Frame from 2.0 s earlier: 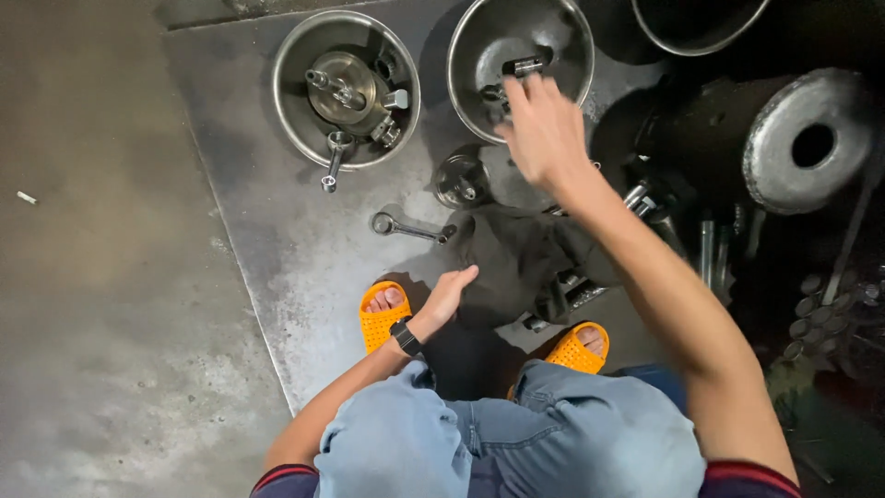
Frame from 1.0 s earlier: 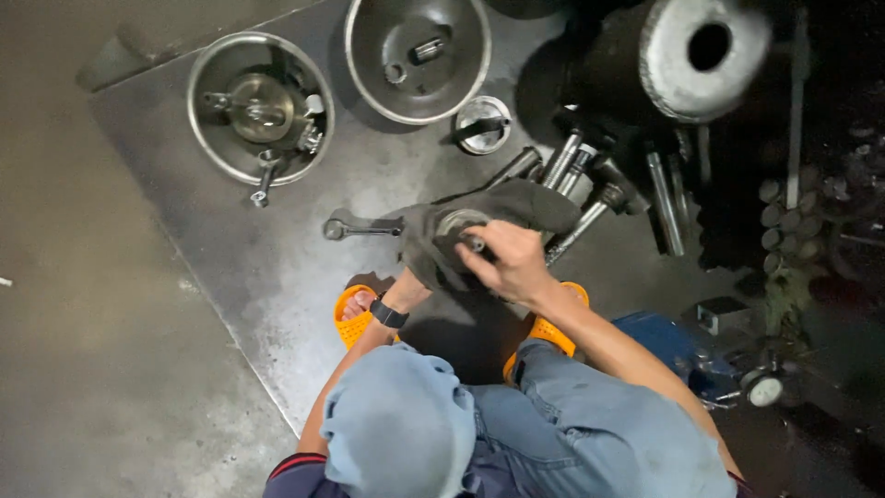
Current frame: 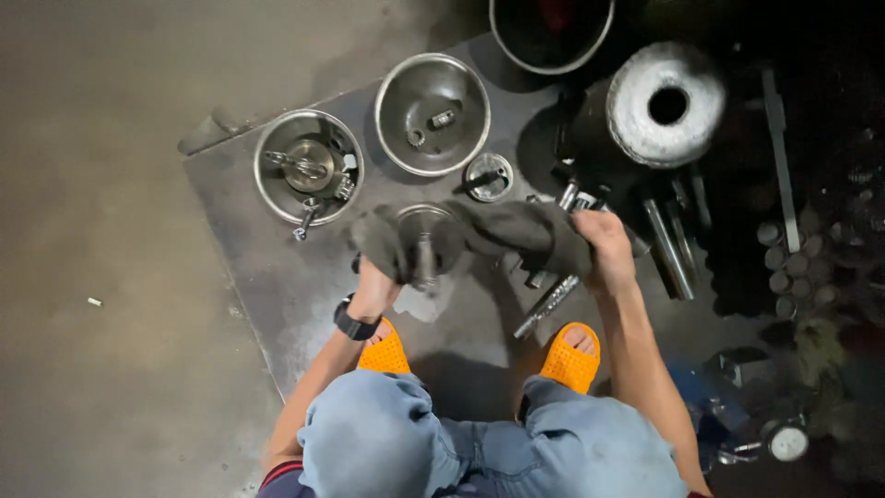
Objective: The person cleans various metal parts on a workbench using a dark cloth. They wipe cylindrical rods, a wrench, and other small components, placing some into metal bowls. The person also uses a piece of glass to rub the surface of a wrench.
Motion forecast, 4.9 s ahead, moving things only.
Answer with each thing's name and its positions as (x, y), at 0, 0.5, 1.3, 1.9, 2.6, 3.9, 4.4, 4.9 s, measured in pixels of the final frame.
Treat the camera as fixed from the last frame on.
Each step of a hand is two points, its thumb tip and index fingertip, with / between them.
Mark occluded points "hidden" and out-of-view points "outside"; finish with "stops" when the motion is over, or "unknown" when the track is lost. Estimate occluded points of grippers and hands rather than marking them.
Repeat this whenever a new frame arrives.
dark grey cloth: (477, 232) (445, 247) (413, 254) (394, 241) (422, 249) (422, 248) (418, 246) (405, 242)
steel crankshaft half (disc with shaft): (425, 242) (462, 257) (437, 255) (422, 227) (443, 221) (447, 244) (432, 222) (428, 218)
left hand: (416, 259)/(421, 249) (434, 250)/(451, 248) (419, 253)/(434, 245) (409, 235)/(414, 226) (429, 228)/(442, 217) (424, 242)/(434, 242) (422, 237)/(423, 257) (411, 248)/(424, 252)
right hand: (576, 222)/(566, 226) (450, 233)/(461, 164) (425, 199)/(406, 184) (422, 216)/(443, 176) (439, 201)/(421, 186) (425, 219)/(414, 208) (434, 211)/(440, 175) (429, 214)/(431, 198)

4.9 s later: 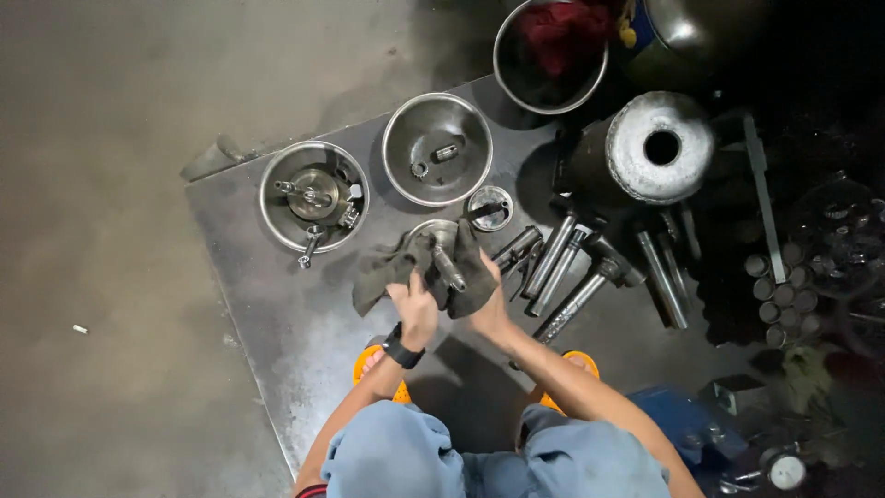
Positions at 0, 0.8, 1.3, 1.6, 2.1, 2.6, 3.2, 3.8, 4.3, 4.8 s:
dark grey cloth: (415, 274) (433, 259) (257, 322) (249, 372) (311, 353) (307, 392) (310, 368) (288, 387) stops
steel crankshaft half (disc with shaft): (438, 250) (387, 241) (265, 294) (179, 358) (312, 342) (342, 355) (336, 341) (313, 352) (311, 352) (366, 328)
left hand: (418, 279)/(429, 283) (360, 258)/(381, 239) (224, 349)/(247, 315) (191, 401)/(185, 385) (321, 377)/(317, 364) (346, 373)/(335, 360) (346, 357)/(365, 347) (334, 378)/(336, 366) (272, 413)/(284, 360) (232, 426)/(242, 415)
right hand: (446, 248)/(446, 233) (456, 283)/(438, 269) (364, 346)/(360, 337) (370, 294)/(357, 298) (318, 318)/(307, 310) (343, 368)/(339, 361) (346, 375)/(340, 373) (316, 384)/(294, 391) (327, 357)/(305, 347) (357, 347)/(347, 339)

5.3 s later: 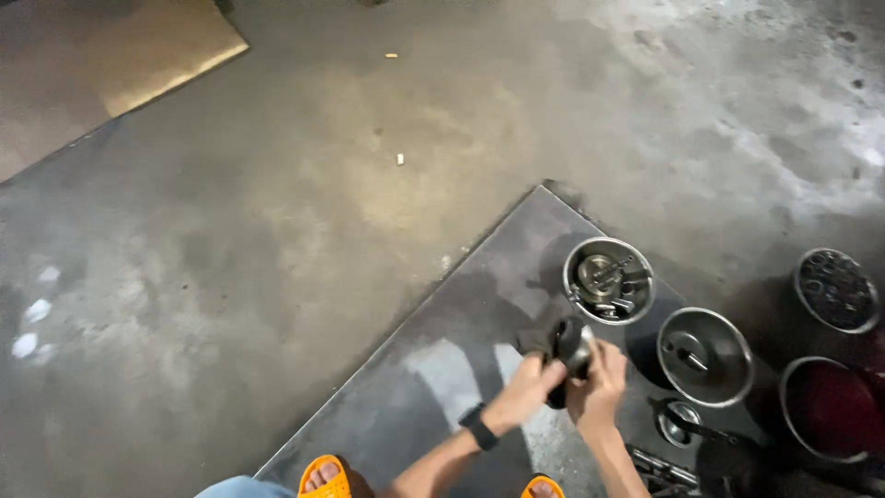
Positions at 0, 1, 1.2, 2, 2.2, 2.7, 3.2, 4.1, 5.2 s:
dark grey cloth: (550, 362) (532, 399) (537, 384) (529, 360) (492, 316) (509, 359) (517, 316) (518, 355) (848, 496)
steel crankshaft half (disc with shaft): (575, 349) (554, 389) (570, 367) (491, 324) (514, 335) (497, 329) (473, 319) (518, 328) hidden
left hand: (543, 364)/(556, 358) (560, 383)/(554, 360) (564, 375)/(553, 374) (503, 327)/(495, 325) (537, 337)/(505, 343) (475, 315)/(497, 318) (460, 338)/(458, 338) (513, 334)/(496, 358) outside

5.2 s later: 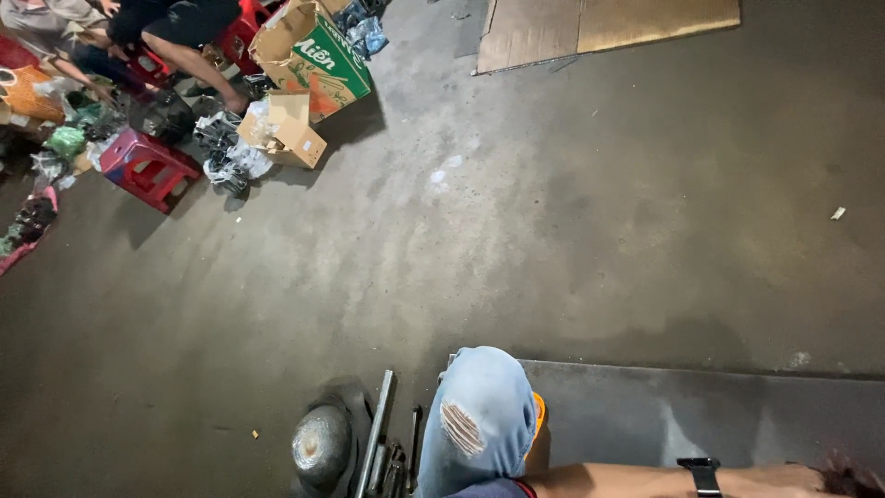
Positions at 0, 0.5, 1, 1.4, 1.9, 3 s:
dark grey cloth: (843, 481) outside outside (474, 326) (542, 345) (555, 357)
steel crankshaft half (disc with shaft): hidden hidden outside (516, 341) (487, 327) (504, 344)

